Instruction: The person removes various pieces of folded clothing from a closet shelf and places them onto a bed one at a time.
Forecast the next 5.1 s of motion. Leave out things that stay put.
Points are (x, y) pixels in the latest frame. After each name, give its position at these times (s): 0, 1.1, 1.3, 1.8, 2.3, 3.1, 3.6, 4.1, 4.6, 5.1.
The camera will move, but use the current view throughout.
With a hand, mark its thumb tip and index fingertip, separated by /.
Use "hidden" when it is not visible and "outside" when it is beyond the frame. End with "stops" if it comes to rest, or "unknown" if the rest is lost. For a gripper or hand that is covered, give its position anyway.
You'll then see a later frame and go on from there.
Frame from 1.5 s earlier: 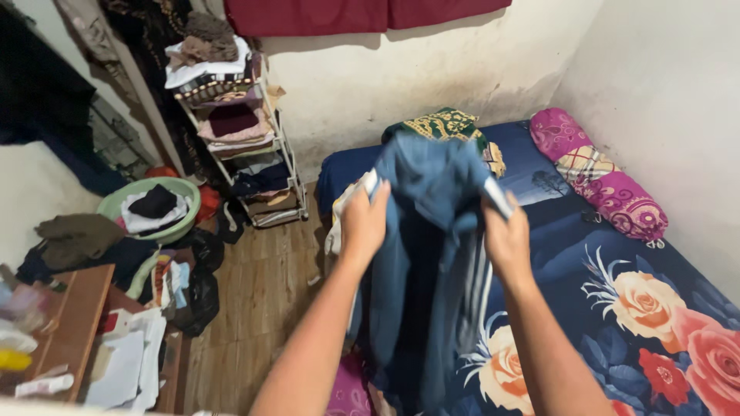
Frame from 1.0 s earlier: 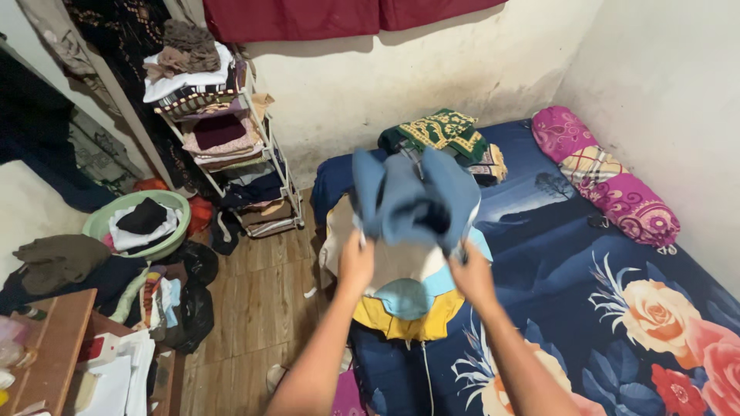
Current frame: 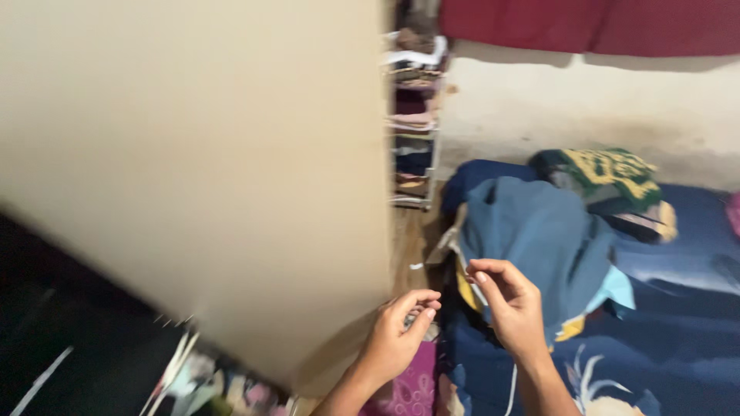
black GREENLIGHT sweatshirt: hidden (55, 389) (55, 389) (58, 385) outside (267, 393) outside outside outside (579, 257)
left hand: (431, 311)/(436, 295) outside outside outside outside (192, 413)/(194, 370) (315, 377)/(312, 358) (422, 394)/(414, 382) (482, 343)/(472, 341) (558, 203)/(551, 187)
right hand: (479, 276)/(473, 266) (153, 407)/(105, 390) (148, 404)/(92, 389) (99, 394)/(79, 380) outside (312, 344)/(302, 339) (450, 397)/(448, 375) outside outside (695, 280)/(702, 267)

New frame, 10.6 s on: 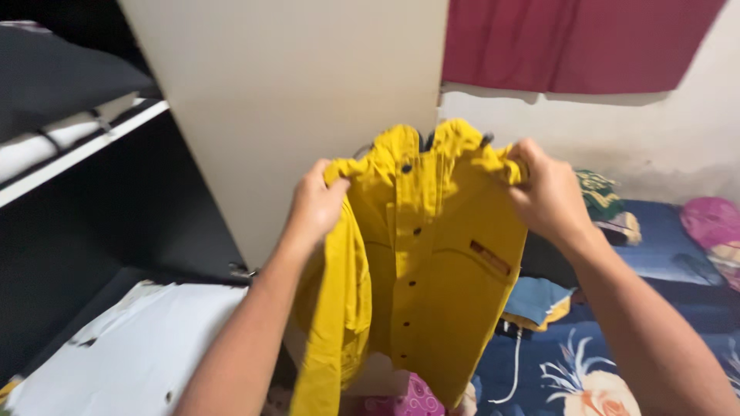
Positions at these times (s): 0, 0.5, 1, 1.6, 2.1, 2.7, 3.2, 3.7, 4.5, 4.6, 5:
yellow jacket: (410, 260) (497, 335) (545, 252) (532, 224) (528, 232) stops
dark gray printed hoodie: (58, 87) (58, 87) (58, 87) (58, 87) (58, 87) (58, 87) (58, 87) outside outside (32, 175) (41, 166)
left hand: (345, 179)/(339, 166) (458, 281)/(467, 274) (532, 191)/(533, 184) (485, 259)/(475, 245) (480, 215)/(485, 201) (213, 206)/(214, 185) outside outside outside outside outside
right hand: (505, 180)/(513, 157) (558, 308)/(551, 288) (613, 200)/(605, 189) (534, 283)/(534, 272) (508, 210)/(503, 202) (329, 176)/(320, 172) outside outside (52, 122)/outside (122, 216)/(73, 206) (173, 246)/(135, 227)

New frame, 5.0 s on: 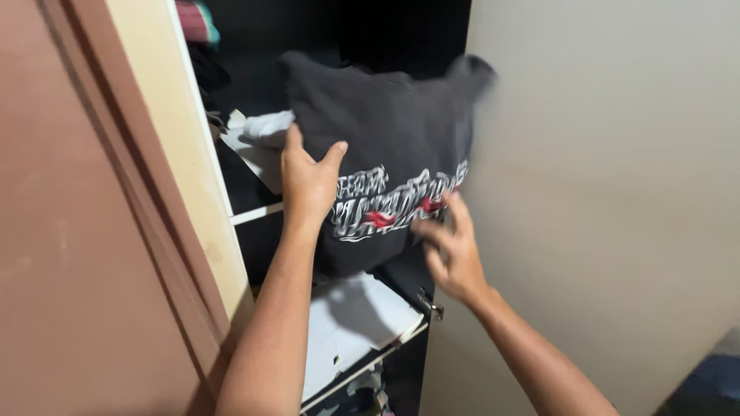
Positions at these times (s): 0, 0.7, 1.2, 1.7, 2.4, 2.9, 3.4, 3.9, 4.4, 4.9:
dark gray printed hoodie: (387, 162) (418, 349) (465, 402) outside outside outside outside outside outside hidden
left hand: (340, 139)/(295, 117) (432, 302)/(433, 292) (531, 380)/(534, 365) outside outside outside outside outside (515, 321)/(525, 313) (374, 183)/(359, 168)
right hand: (429, 246)/(421, 223) (457, 322)/(460, 288) outside outside outside outside outside outside (579, 331)/(573, 319) (404, 193)/(398, 154)

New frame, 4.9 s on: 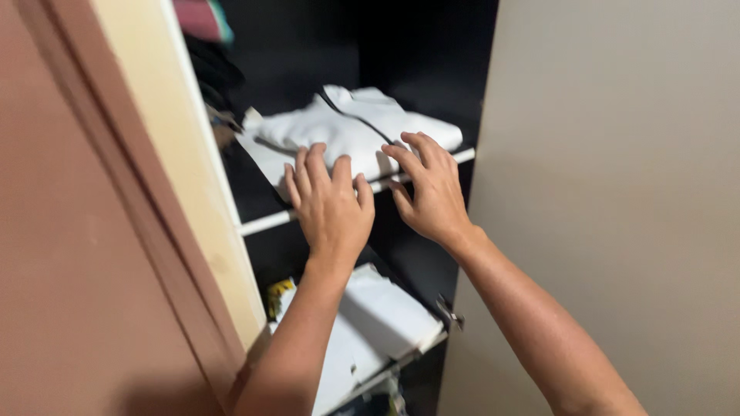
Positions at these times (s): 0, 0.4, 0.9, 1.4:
white zip jacket: (353, 133) (353, 133) (372, 122) (420, 257)
left hand: (361, 179)/(346, 164) (353, 158)/(314, 142) (332, 130)/(294, 112) (382, 173)/(370, 151)
right hand: (392, 190)/(385, 151) (375, 164)/(357, 123) (405, 134)/(405, 100) (437, 352)/(443, 320)

